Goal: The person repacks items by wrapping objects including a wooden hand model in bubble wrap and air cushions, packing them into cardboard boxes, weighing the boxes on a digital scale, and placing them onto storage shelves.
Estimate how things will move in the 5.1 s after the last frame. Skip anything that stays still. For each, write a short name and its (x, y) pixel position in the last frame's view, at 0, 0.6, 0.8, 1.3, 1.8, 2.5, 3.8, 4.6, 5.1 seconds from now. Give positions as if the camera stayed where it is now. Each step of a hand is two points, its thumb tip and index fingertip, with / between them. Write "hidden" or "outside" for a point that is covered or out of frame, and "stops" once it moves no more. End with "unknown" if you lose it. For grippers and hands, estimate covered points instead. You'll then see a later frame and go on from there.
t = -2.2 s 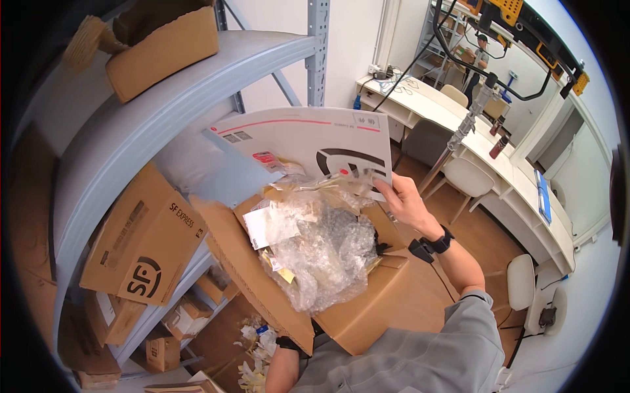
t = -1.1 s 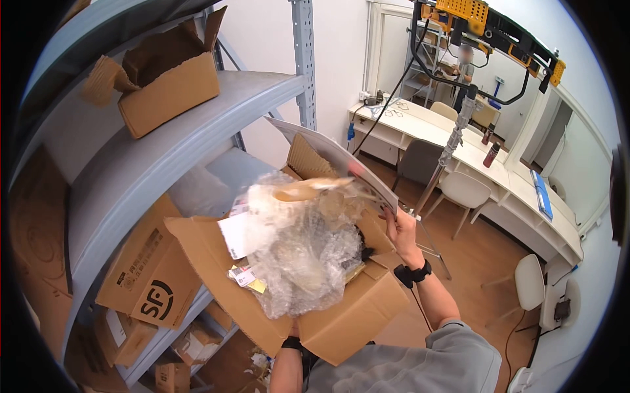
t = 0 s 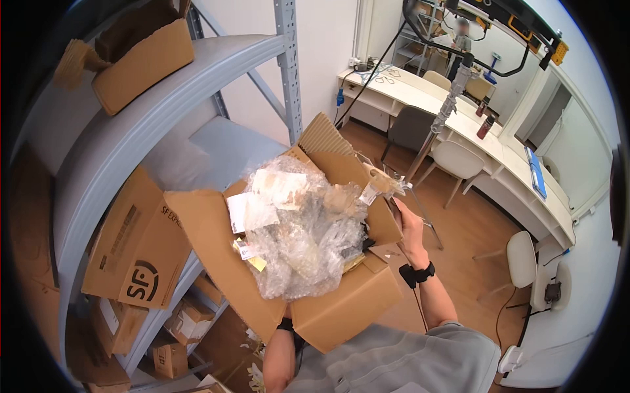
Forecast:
open cardboard box of bubble wrap scraps: (295, 246) (293, 245) (292, 241) (283, 215) (258, 212) (274, 170) (250, 196) (252, 191) (250, 186)
white SF Express envelope: (379, 182) (386, 212) (386, 211) (357, 177) (310, 175) (307, 165) (345, 199) (334, 232) (323, 233)
left hand: (282, 270)/(289, 263) (281, 268)/(288, 261) (281, 265)/(289, 257) (263, 254)/(271, 243) (243, 251)/(248, 239) (263, 266)/(265, 249) (251, 211)/(244, 183) (253, 203)/(240, 171) (199, 191)/(182, 184)
right hand: (395, 212)/(392, 198) (392, 240)/(389, 222) (395, 241)/(390, 210) (382, 211)/(372, 184) (335, 206)/(322, 183) (321, 184)/(316, 168) (368, 218)/(362, 212) (353, 200)/(348, 225) (306, 157)/(328, 182)

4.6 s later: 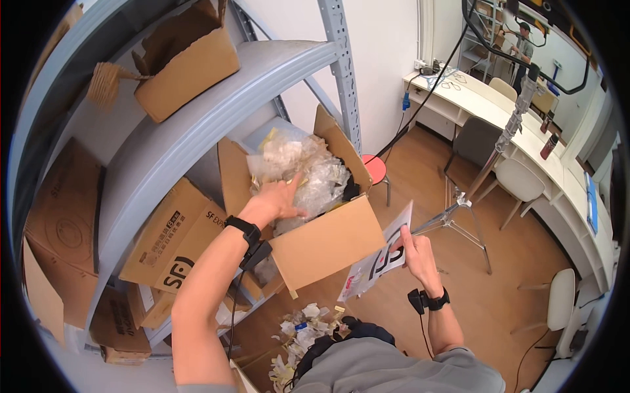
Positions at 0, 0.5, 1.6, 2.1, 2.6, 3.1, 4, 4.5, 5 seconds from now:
open cardboard box of bubble wrap scraps: (303, 201) (298, 201) (352, 298) (350, 338) (307, 320) (272, 314) stops
white SF Express envelope: (379, 255) (367, 256) hidden (404, 301) (332, 284) (341, 285) (298, 350) (258, 367) (254, 376)
small label scrap with tape: hidden (371, 262) hidden hidden hidden hidden (297, 372) (273, 387) outside
left hand: (302, 214)/(292, 180) (242, 205)/(226, 197) (340, 331)/(323, 307) (344, 348)/(345, 352) (308, 344)/(312, 344) (314, 339)/(313, 344) (287, 367)/(292, 362) (258, 388)/(257, 383) outside/(253, 392)
right hand: (403, 227)/(395, 249) (359, 176)/(381, 203) (433, 305)/(440, 313) (404, 318)/(413, 320) (334, 300)/(342, 299) (348, 284)/(356, 285) (316, 347)/(318, 349) (280, 380)/(264, 370) outside/(270, 392)

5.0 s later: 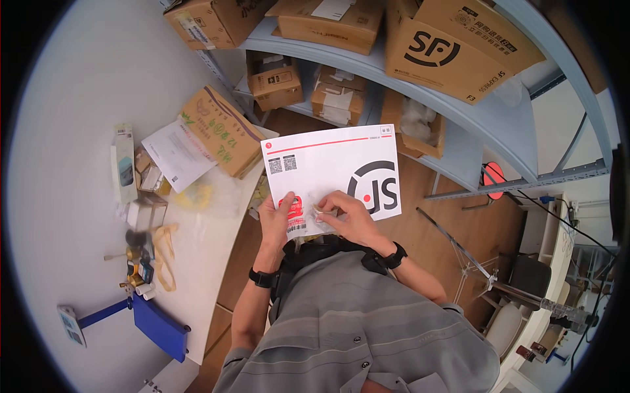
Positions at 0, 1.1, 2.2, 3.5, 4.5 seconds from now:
white SF Express envelope: (331, 180) (304, 156) (222, 196) (255, 195) (259, 194)
small label scrap with tape: (319, 210) (358, 217) hidden hidden hidden
left hand: (292, 194)/(293, 189) (271, 178)/(273, 176) (200, 240)/(204, 232) (233, 242)/(222, 222) (258, 251)/(221, 224)
right hand: (323, 216)/(326, 211) (379, 194)/(374, 203) (341, 186)/(349, 178) (294, 176)/(289, 178) (285, 175)/(284, 178)

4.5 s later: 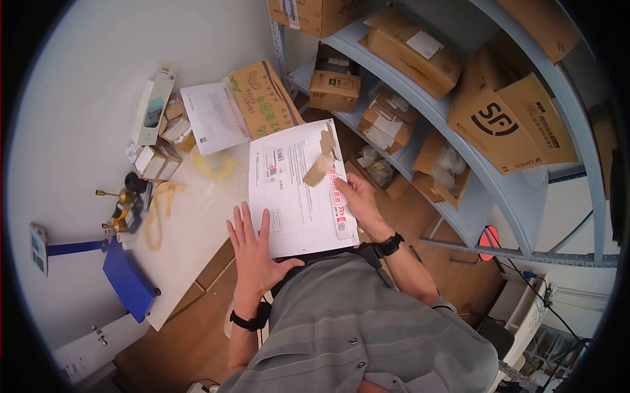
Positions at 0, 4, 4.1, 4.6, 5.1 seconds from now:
white SF Express envelope: (301, 190) hidden hidden hidden (237, 84)
left hand: (286, 245)/(262, 208) (337, 57)/(319, 39) outside outside (540, 35)/outside
right hand: (334, 181)/(330, 182) (554, 256)/(571, 237) (564, 248)/(582, 226) unknown

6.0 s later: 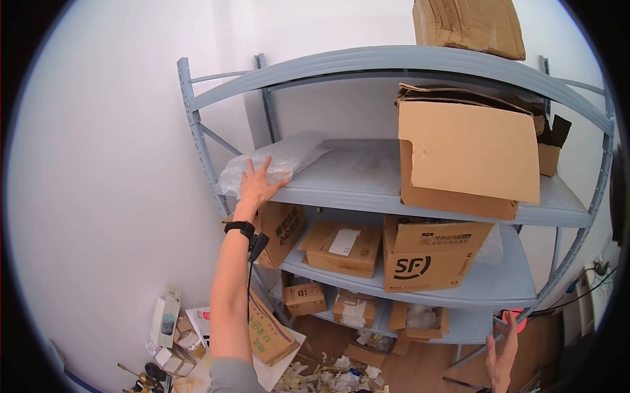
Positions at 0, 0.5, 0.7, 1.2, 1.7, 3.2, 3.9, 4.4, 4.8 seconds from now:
crumpled clear plastic bag: (271, 164) (299, 150) (295, 155) stops
SF Express cardboard box: (431, 253) (431, 253) (431, 253) (431, 253) (431, 253) (431, 260) (440, 256) (453, 255) (451, 248)
left hand: (285, 182)/(265, 160) (305, 156)/(296, 144) (359, 124)/(352, 107) (429, 146)/(424, 106) (448, 141)/(438, 105) (371, 288)/(366, 276) (412, 252)/(398, 239) (418, 252)/(411, 238) (351, 248)/(331, 242)
right hand: (490, 342)/(510, 315) (470, 384)/(487, 366) (516, 335)/(534, 309) (506, 209)/(521, 178) (517, 192)/(528, 170) (467, 279)/(471, 268) (482, 259)/(481, 255) (489, 261)/(492, 252) (498, 279)/(505, 269)

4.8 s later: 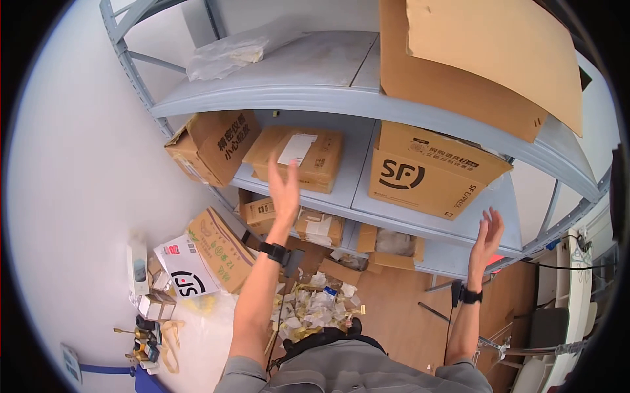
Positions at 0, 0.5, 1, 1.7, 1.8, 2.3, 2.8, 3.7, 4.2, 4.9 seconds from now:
flat cardboard box with white label: (297, 157) (301, 156) (330, 157) stops
open cardboard box with black Chinese characters: (214, 145) (214, 145) (214, 145) (215, 146) (218, 147) (229, 130) (233, 128) (224, 134) (241, 131) (231, 129)
left hand: (294, 161)/(274, 153) (291, 172)/(272, 169) (234, 175)/(216, 165) (203, 186)/(200, 173) (201, 187)/(200, 174) (235, 120)/(232, 120) (235, 112)/(232, 108) (231, 122)/(228, 116) (238, 120)/(239, 113) (243, 117)/(238, 104)
right hand: (484, 222)/(493, 211) (419, 309)/(417, 306) (396, 338)/(399, 330) (387, 353)/(390, 350) (387, 354)/(390, 351) (399, 376)/(400, 375) (399, 392)/(397, 392) (396, 392)/(394, 392) (399, 386)/(397, 386) (394, 391)/(391, 391)

